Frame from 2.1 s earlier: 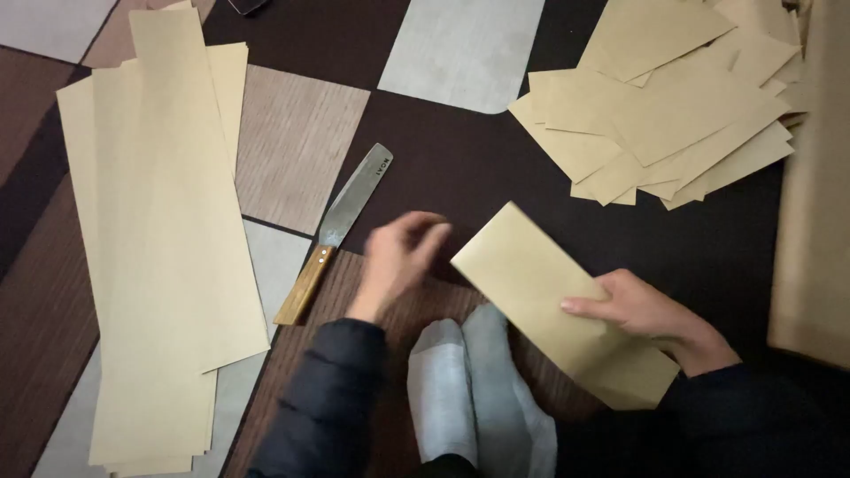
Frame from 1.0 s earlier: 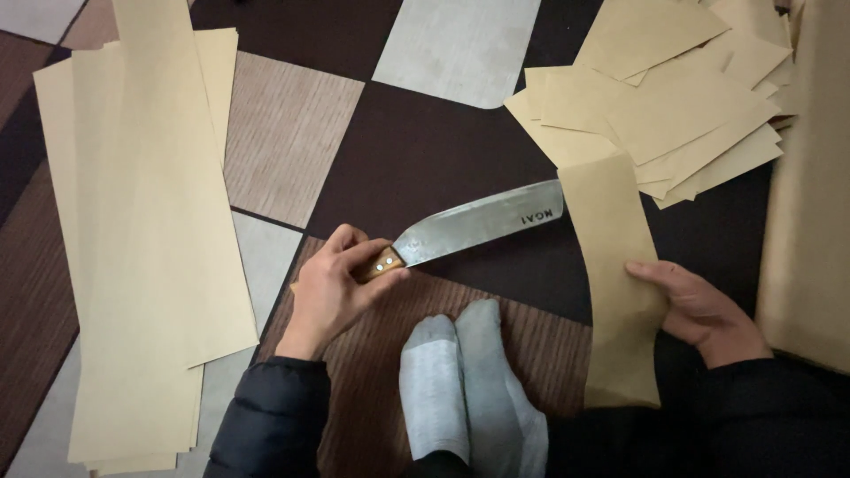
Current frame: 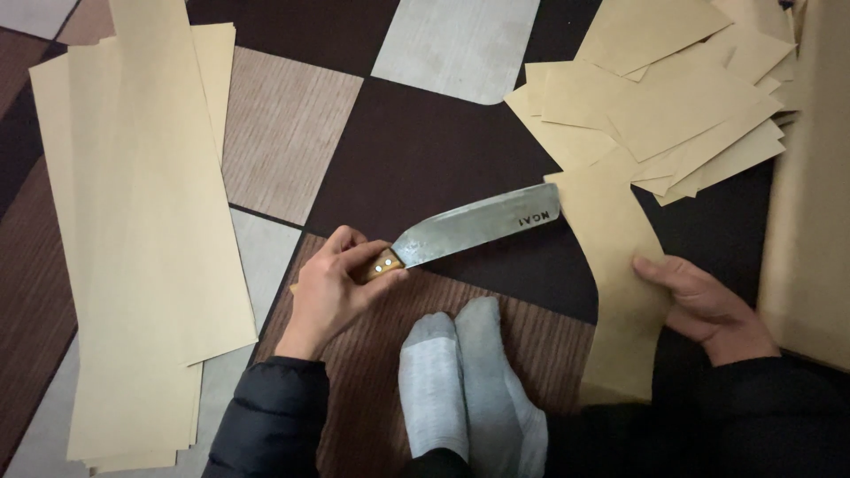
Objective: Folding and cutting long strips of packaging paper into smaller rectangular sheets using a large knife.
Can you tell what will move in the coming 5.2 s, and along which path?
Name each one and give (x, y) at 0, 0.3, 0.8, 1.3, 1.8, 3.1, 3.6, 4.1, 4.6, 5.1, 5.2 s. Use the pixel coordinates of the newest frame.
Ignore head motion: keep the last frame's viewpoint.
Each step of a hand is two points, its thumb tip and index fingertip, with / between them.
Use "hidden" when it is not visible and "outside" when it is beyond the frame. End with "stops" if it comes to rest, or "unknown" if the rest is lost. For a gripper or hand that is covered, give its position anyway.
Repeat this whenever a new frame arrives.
large knife with wooden handle: (429, 240) (429, 244) (430, 246) (424, 241) (426, 243) (463, 223) (448, 232) (449, 228) (418, 208) (316, 208) (319, 213)
tan paper strip: (623, 272) (625, 271) (625, 269) (623, 268) (621, 268) (576, 273) (598, 279) (581, 282) (584, 295) (594, 274) (609, 273)
left hand: (402, 277)/(386, 250) (405, 279)/(387, 253) (405, 281)/(391, 258) (401, 279)/(383, 254) (403, 278)/(387, 254) (443, 259)/(423, 229) (424, 263)/(403, 233) (423, 257)/(408, 226) (396, 244)/(376, 221) (315, 234)/(294, 231) (319, 241)/(298, 237)
right hand: (643, 264)/(616, 279) (647, 261)/(620, 272) (645, 260)/(616, 272) (645, 258)/(617, 272) (641, 260)/(618, 271) (586, 272)/(587, 285) (610, 276)/(612, 296) (592, 286)/(589, 301) (598, 304)/(604, 318) (605, 258)/(609, 264) (623, 238)/(633, 244)

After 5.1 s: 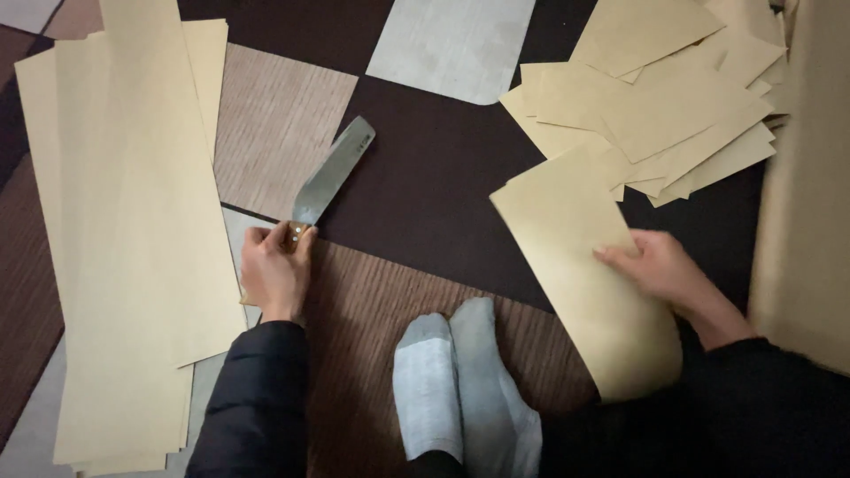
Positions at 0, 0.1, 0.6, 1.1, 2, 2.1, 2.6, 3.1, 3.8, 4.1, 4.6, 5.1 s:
tan paper strip: (591, 272) (606, 271) (562, 244) (448, 225) (473, 240) (473, 240) stops
left hand: (310, 231)/(289, 228) (315, 238)/(294, 234) (480, 236)/(463, 194) (361, 207)/(361, 191) (494, 274)/(500, 235) (492, 270)/(502, 234) (429, 247)/(436, 208) (426, 246)/(433, 209) (427, 235)/(435, 214) (422, 234)/(438, 208) (424, 221)/(442, 200) (426, 212)/(435, 190)
right hand: (602, 257)/(606, 262) (621, 236)/(631, 242) (567, 228)/(571, 243) (545, 267)/(546, 275) (518, 239)/(521, 248) (519, 241)/(522, 248) (524, 241)/(520, 252) stops

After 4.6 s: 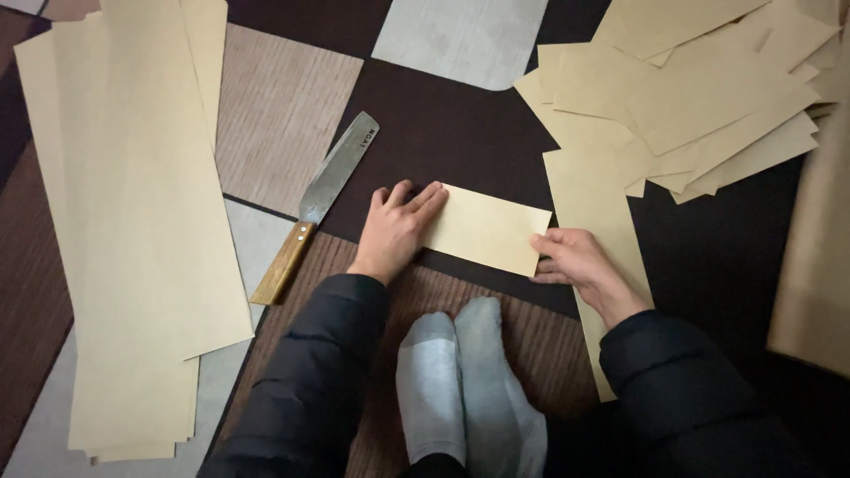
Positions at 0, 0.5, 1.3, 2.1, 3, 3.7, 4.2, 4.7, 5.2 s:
large knife with wooden handle: (316, 203) (316, 203) (316, 203) (316, 203) (428, 227) (428, 231) (428, 230) (456, 223) (466, 213)
tan paper strip: (487, 230) (484, 230) (507, 221) (547, 237) (616, 219) (615, 222) (611, 222) (566, 231) (549, 237)
left hand: (427, 213)/(446, 191) (429, 204)/(438, 181) (446, 232)/(437, 160) (407, 207)/(401, 186) (405, 259)/(387, 235) (405, 264)/(386, 236) (404, 265)/(386, 236) (434, 259)/(415, 229) (450, 248)/(430, 217)
right hand: (534, 238)/(529, 245) (535, 238)/(530, 246) (559, 233)/(554, 242) (563, 269)/(562, 270) (635, 252)/(606, 243) (633, 253)/(602, 245) (633, 251)/(604, 252) (586, 262)/(579, 262) (566, 269)/(562, 270)

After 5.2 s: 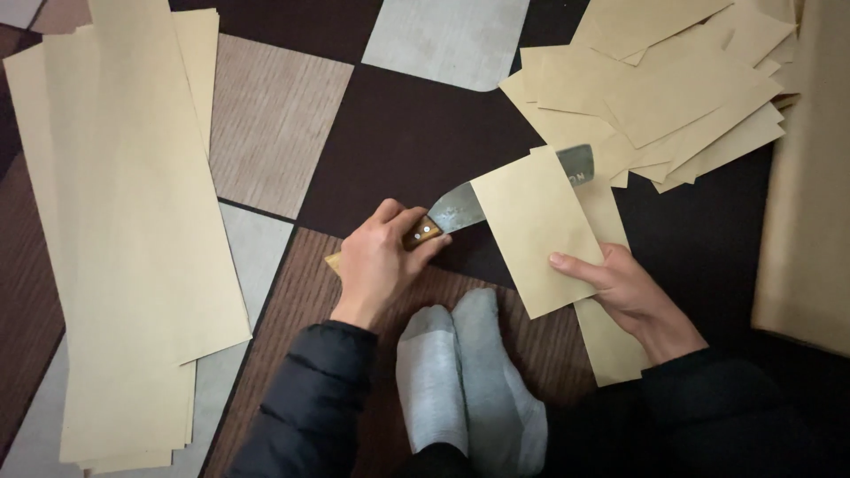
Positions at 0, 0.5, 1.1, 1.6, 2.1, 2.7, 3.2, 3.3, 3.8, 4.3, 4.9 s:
large knife with wooden handle: (460, 207) (434, 224) (436, 220) (459, 218) (458, 227) (452, 219) (445, 212) (445, 212) (450, 209) (467, 206) (483, 221)
tan paper strip: (538, 232) (563, 234) (563, 236) (538, 245) (531, 248) (550, 248) (570, 244) (574, 241) (560, 248) (534, 252) (530, 250)
left hand: (444, 245)/(424, 215) (409, 263)/(393, 230) (410, 260)/(396, 225) (437, 252)/(423, 217) (442, 260)/(429, 223) (427, 256)/(415, 222) (419, 244)/(405, 212) (419, 246)/(406, 213) (425, 247)/(413, 210) (446, 248)/(435, 210) (462, 252)/(450, 214)
right hand: (556, 261)/(552, 264) (582, 262)/(583, 268) (584, 264)/(584, 268) (562, 268)/(559, 273) (552, 270)/(550, 272) (573, 271)/(571, 275) (599, 272)/(591, 278) (601, 269)/(589, 276) (587, 273)/(587, 275) (563, 275)/(564, 282) (557, 273)/(559, 280)

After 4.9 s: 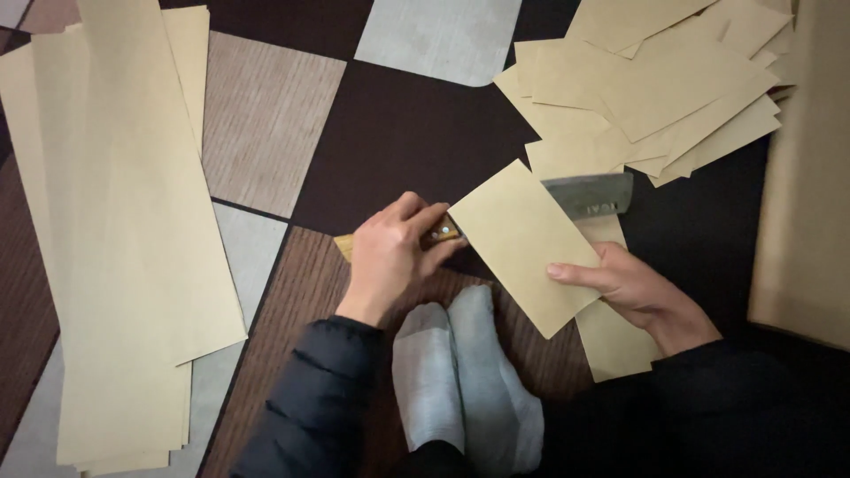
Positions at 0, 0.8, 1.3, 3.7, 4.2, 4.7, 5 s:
large knife with wooden handle: (481, 218) (427, 190) (326, 200) (311, 220) stops
tan paper strip: (529, 247) (535, 255) (638, 172) (644, 75) stops
left hand: (460, 249)/(448, 211) (405, 232)/(389, 202) (325, 226)/(302, 219) (441, 232)/(437, 188) (445, 212)/(446, 168) (443, 194)/(443, 151) (439, 218)/(437, 177)
right hand: (556, 270)/(558, 278) (564, 277)/(564, 284) (662, 198)/(644, 198) unknown

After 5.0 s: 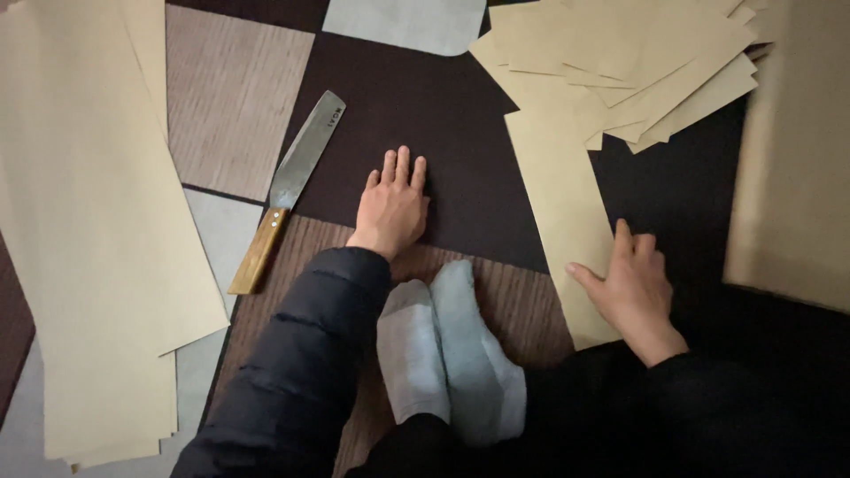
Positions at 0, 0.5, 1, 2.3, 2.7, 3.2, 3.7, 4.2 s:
tan paper strip: (567, 226) (581, 236) (488, 236) (413, 217) (417, 218) (420, 218) (421, 222) (441, 218)
left hand: (425, 202)/(420, 159) (441, 226)/(427, 192) (416, 183)/(418, 185) (435, 252)/(434, 223) (399, 243)/(395, 202) (405, 243)/(400, 203) (407, 243)/(400, 205) (416, 234)/(421, 213)
right hand: (574, 267)/(627, 225) (599, 265)/(593, 259) (558, 293)/(552, 285) (495, 226)/(500, 230) (494, 227)/(498, 235) (498, 226)/(497, 232) (496, 227)/(497, 232) (524, 226)/(527, 230)

